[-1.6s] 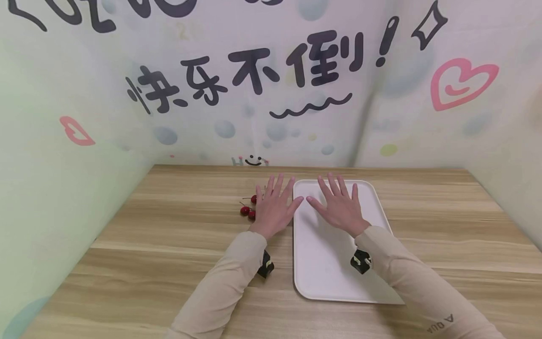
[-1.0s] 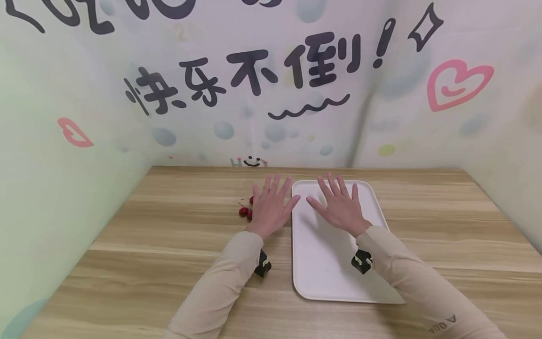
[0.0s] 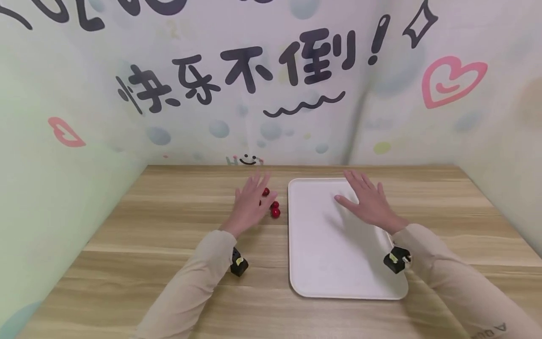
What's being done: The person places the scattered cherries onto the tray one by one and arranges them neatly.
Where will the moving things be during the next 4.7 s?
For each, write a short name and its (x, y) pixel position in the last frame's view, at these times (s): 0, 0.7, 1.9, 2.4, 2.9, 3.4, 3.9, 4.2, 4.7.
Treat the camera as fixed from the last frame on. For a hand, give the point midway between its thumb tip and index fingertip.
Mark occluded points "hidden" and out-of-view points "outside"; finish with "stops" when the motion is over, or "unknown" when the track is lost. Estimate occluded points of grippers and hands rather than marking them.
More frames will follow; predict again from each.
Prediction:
left hand: (271, 182) (273, 201) (274, 215) (275, 214) (275, 215) (275, 214) (277, 213) (277, 210) (279, 206)
right hand: (339, 184) (364, 193) (369, 200) stops

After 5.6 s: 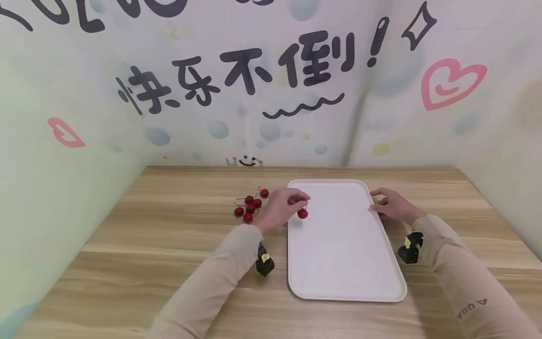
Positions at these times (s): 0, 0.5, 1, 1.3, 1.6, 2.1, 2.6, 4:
red cherry with stem: (302, 214) (324, 212) (340, 217) (346, 218) (348, 219) (350, 217) (353, 216) (357, 216)
left hand: (307, 202) (328, 197) (343, 203) (350, 203) (352, 205) (350, 204) (353, 205) (350, 199)

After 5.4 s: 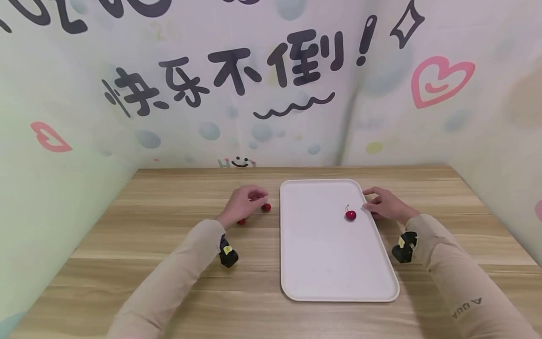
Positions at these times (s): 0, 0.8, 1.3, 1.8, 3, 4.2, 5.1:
red cherry with stem: (241, 221) hidden hidden hidden hidden (268, 227) (310, 230)
left hand: (267, 198) (255, 215) (254, 214) (255, 216) (256, 218) (273, 214) (317, 216)

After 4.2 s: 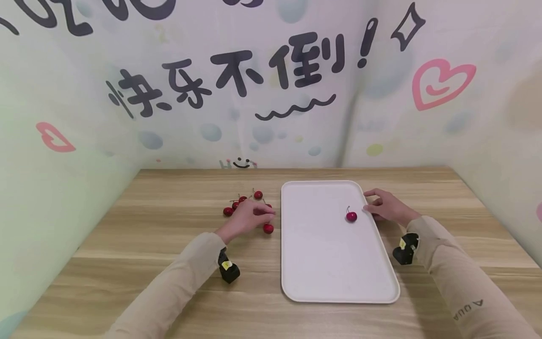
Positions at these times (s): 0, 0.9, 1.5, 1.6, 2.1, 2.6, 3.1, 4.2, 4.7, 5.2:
red cherry with stem: (268, 228) (311, 231) (331, 219) (332, 218) (338, 219) stops
left hand: (274, 215) (317, 217) (334, 206) (336, 205) (338, 207) (337, 206) (337, 206) (335, 202) (311, 206) (277, 209)

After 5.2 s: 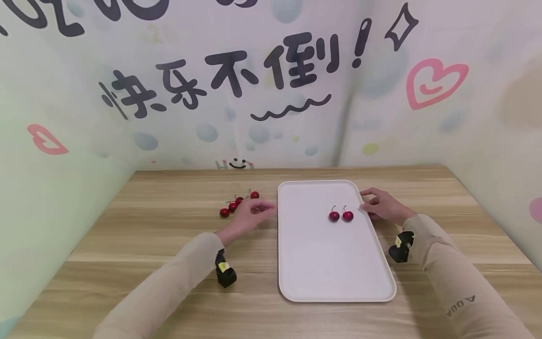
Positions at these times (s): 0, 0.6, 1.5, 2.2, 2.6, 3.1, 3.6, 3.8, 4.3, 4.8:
left hand: (274, 209) (235, 204) (229, 209) stops

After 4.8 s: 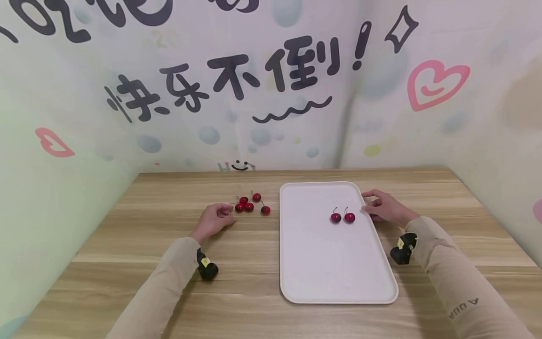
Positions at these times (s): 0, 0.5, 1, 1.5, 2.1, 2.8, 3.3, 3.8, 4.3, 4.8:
red cherry with stem: hidden hidden hidden hidden (229, 224) (247, 220) (283, 226) (305, 225) (317, 220) (321, 218)
left hand: (233, 214) (232, 214) (230, 214) (232, 210) (232, 209) (251, 206) (289, 210) (311, 211) (321, 206) (322, 206)

